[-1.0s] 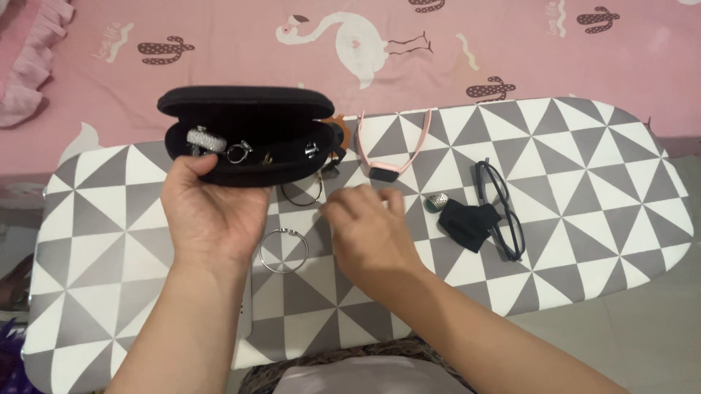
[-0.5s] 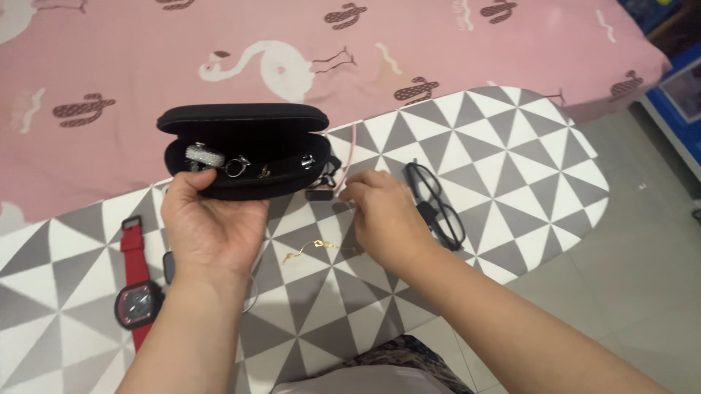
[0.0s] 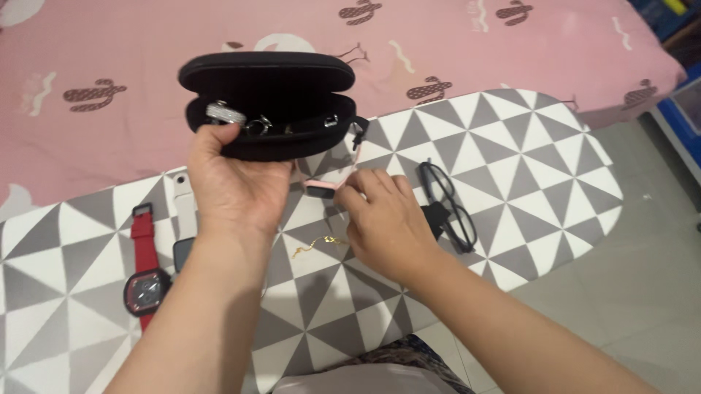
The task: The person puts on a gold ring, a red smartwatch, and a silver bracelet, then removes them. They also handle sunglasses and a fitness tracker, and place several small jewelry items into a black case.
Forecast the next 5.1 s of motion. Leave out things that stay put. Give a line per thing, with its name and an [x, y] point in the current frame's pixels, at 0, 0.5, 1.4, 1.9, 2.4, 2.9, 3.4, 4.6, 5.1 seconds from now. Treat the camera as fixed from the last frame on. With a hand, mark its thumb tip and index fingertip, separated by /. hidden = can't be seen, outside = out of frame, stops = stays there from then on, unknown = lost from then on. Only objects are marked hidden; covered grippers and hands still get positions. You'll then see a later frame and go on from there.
black zippered glasses case: [269, 107] [218, 155] [214, 149] [168, 174] [215, 167] [288, 164] [206, 152] [223, 178] [227, 172]
gold chain bracelet: [323, 241] [299, 221] [233, 164] [205, 183] [237, 180] [238, 171] [239, 162] [246, 188] hidden
silver open bangle: [239, 280] [239, 280] [239, 280] [240, 284] [224, 175] [275, 180] [248, 148] hidden hidden
thin dark gold bangle: [248, 213] [248, 213] [248, 213] [248, 213] [248, 213] [270, 201] [287, 192] hidden hidden
left hand: [231, 126]/[243, 93] [180, 177]/[190, 145] [172, 171]/[190, 139] [127, 197]/[138, 162] [180, 194]/[198, 163] [253, 183]/[263, 163] [172, 179]/[178, 145] [181, 202]/[197, 165] [172, 162]/[205, 147]
right hand: [366, 221]/[345, 205] [326, 221]/[327, 215] [267, 184]/[260, 174] [271, 306]/[259, 293] [245, 195]/[250, 185] [304, 190]/[291, 182] [303, 229]/[289, 210] [245, 173]/[270, 108] [310, 176]/[284, 140]

